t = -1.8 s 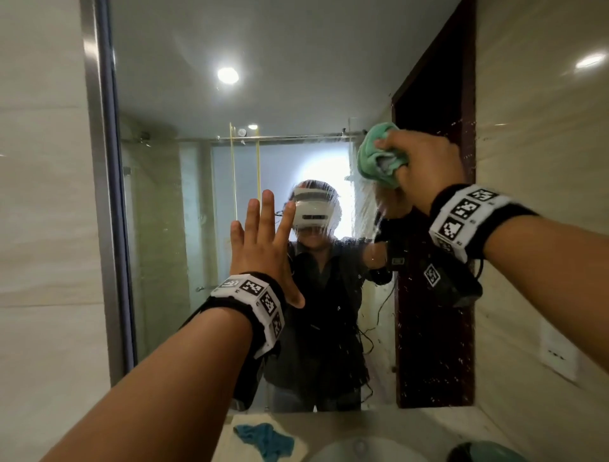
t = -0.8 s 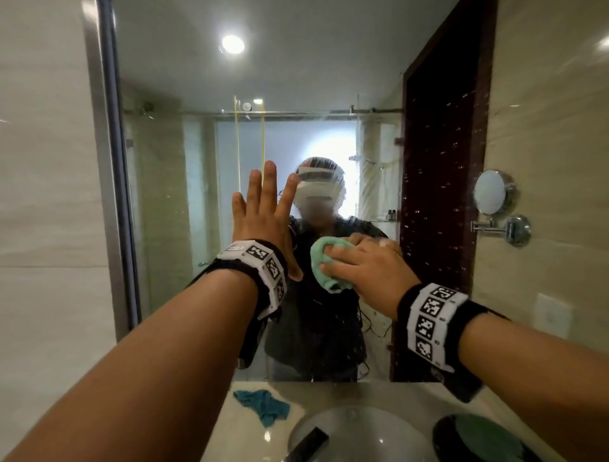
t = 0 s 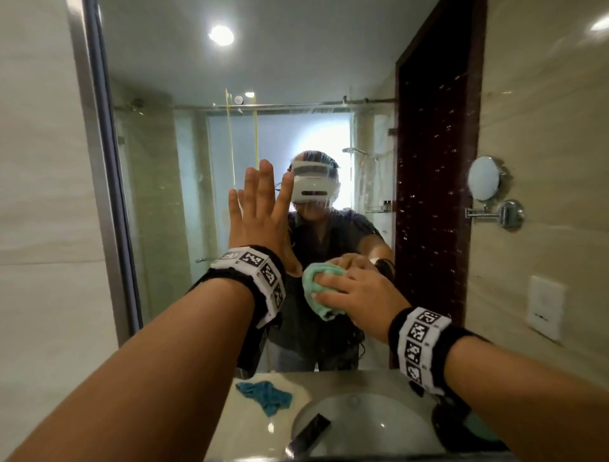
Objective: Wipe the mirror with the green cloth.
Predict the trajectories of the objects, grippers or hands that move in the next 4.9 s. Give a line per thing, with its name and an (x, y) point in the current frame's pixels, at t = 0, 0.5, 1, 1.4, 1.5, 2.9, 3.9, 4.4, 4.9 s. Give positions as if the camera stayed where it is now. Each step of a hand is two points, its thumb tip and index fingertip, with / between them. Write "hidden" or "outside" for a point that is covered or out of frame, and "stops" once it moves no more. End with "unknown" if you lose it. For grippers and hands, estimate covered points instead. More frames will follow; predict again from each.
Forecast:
green and grey cloth: (324, 291) (334, 225) (320, 248) (329, 328) (346, 276) (336, 341) (312, 374) (326, 333) (324, 417)
left hand: (309, 271)/(287, 174) (298, 324)/(286, 234) (301, 328)/(282, 236) (304, 327)/(281, 237) (303, 327)/(280, 238) (302, 345)/(286, 261) (294, 396)/(282, 316) (292, 401)/(282, 317) (288, 437)/(280, 352)
right hand: (331, 287)/(314, 279) (342, 245)/(326, 224) (332, 266)/(309, 245) (341, 341)/(322, 341) (365, 291)/(342, 280) (352, 359)/(329, 343) (325, 391)/(305, 379) (336, 348)/(317, 332) (335, 446)/(315, 423)

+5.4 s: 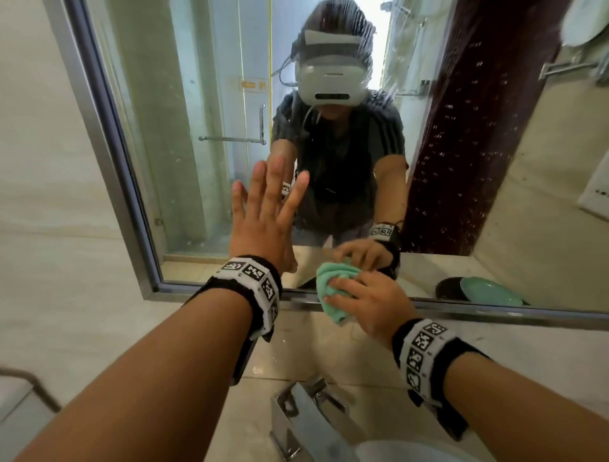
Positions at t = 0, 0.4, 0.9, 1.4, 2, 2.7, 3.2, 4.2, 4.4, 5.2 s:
green and grey cloth: (338, 291) (417, 142) (395, 222) outside outside outside (368, 57) (371, 88) (358, 97) (335, 248)
left hand: (302, 259)/(298, 170) (356, 172)/(356, 32) (368, 160)/outside (371, 163)/outside (367, 102)/outside (330, 47)/outside (330, 51)/outside (310, 159)/(297, 18) (307, 203)/(306, 90) (298, 230)/(313, 136)
right hand: (347, 322)/(330, 300) (426, 145)/(402, 136) (411, 255)/(391, 236) outside outside outside (364, 78)/(350, 28) (379, 120)/(352, 92) (370, 131)/(346, 96) (344, 253)/(316, 230)

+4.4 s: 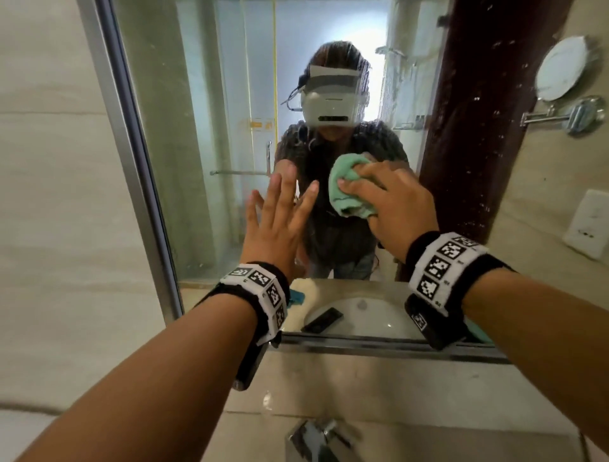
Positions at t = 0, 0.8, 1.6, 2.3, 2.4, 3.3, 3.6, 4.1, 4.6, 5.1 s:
green and grey cloth: (351, 186) (338, 305) (266, 200) (232, 222) (228, 208) (232, 254) (251, 236) (279, 245) (250, 257) (241, 229)
left hand: (313, 265)/(309, 183) (306, 291)/(316, 214) (245, 194)/(251, 157) (198, 163)/(198, 178) (183, 154)/(180, 166) (171, 161)/(171, 147) (216, 170)/(208, 140) (249, 250)/(253, 170) (216, 214)/(210, 212) (193, 206)/(196, 202)
right hand: (362, 211)/(342, 187) (345, 310)/(321, 288) (294, 170)/(275, 155) (276, 183)/(271, 183) (288, 179)/(285, 186) (266, 162)/(282, 185) (275, 141)/(278, 161) (279, 132)/(269, 135) (220, 180)/(232, 131) (271, 175)/(289, 183)

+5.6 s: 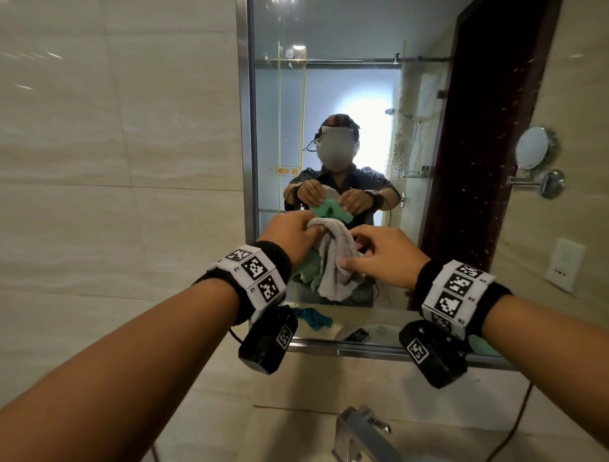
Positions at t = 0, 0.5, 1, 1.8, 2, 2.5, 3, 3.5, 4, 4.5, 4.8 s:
green and grey cloth: (330, 257) (339, 240) (333, 231) (310, 112) (312, 83) (299, 74) (309, 64) outside (302, 85) (302, 99) (317, 144)
left hand: (320, 221)/(322, 228) (337, 228)/(332, 225) (335, 219)/(319, 205) (323, 122)/(315, 89) (317, 101)/(315, 67) (305, 86)/(312, 61) (318, 81)/(325, 50) (305, 0)/outside (309, 116)/(323, 78) (316, 134)/(324, 97) (327, 169)/(338, 135)
right hand: (343, 259)/(342, 245) (353, 227)/(349, 215) (347, 217)/(353, 206) (357, 144)/(358, 114) (355, 120)/(354, 73) (339, 111)/(346, 45) (332, 93)/(343, 35) (326, 88)/(343, 13) (325, 86)/(342, 12) (335, 131)/(354, 68) (346, 171)/(360, 102)

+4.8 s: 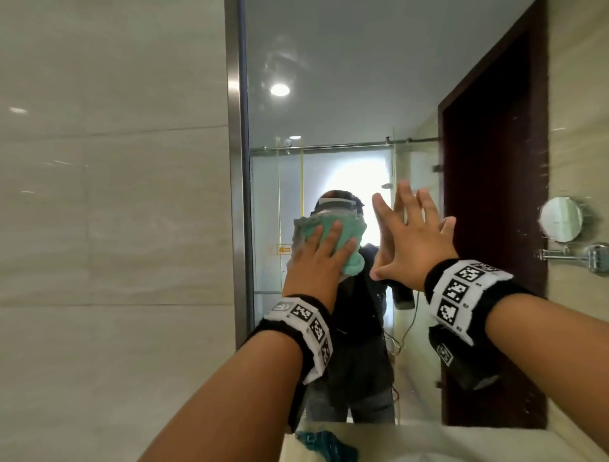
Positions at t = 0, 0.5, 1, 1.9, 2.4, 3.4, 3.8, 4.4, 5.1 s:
green and grey cloth: (329, 242) (348, 261) (369, 260) (300, 334) (298, 331) (289, 356) (312, 450) (310, 445) outside
left hand: (344, 273)/(354, 230) (356, 295)/(375, 254) (383, 301)/(401, 256) (297, 367)/(327, 326) (307, 362)/(323, 321) (291, 390)/(312, 346) outside/(335, 451) outside/(337, 447) outside
right hand: (370, 275)/(379, 192) (374, 280)/(385, 197) (406, 319)/(407, 230) (356, 321)/(355, 252) (356, 367)/(359, 299) (361, 429)/(348, 359) (361, 432)/(349, 364) (366, 457)/(353, 392) outside/(364, 410)

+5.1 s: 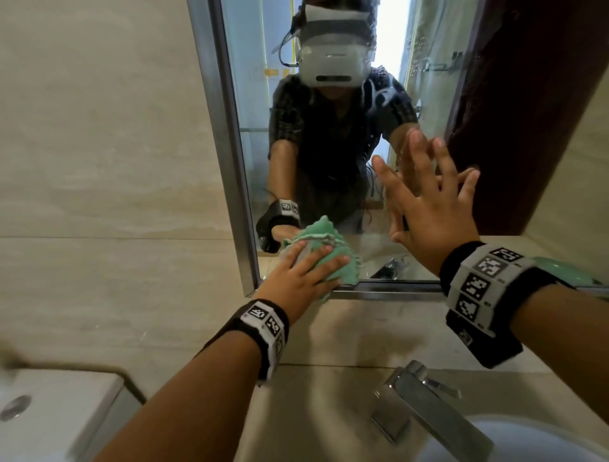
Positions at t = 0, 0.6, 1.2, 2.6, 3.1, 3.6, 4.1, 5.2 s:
green and grey cloth: (320, 255) (309, 209) (432, 116) outside outside (498, 166) (485, 188) outside
left hand: (291, 305)/(333, 281) (294, 255)/(339, 221) (433, 167)/(481, 110) (556, 66)/outside outside (469, 241)/(523, 194) (464, 252)/(525, 211) outside
right hand: (393, 238)/(381, 158) (394, 233)/(382, 165) (491, 167)/(538, 44) outside outside (569, 173)/outside (539, 205)/(592, 104) outside

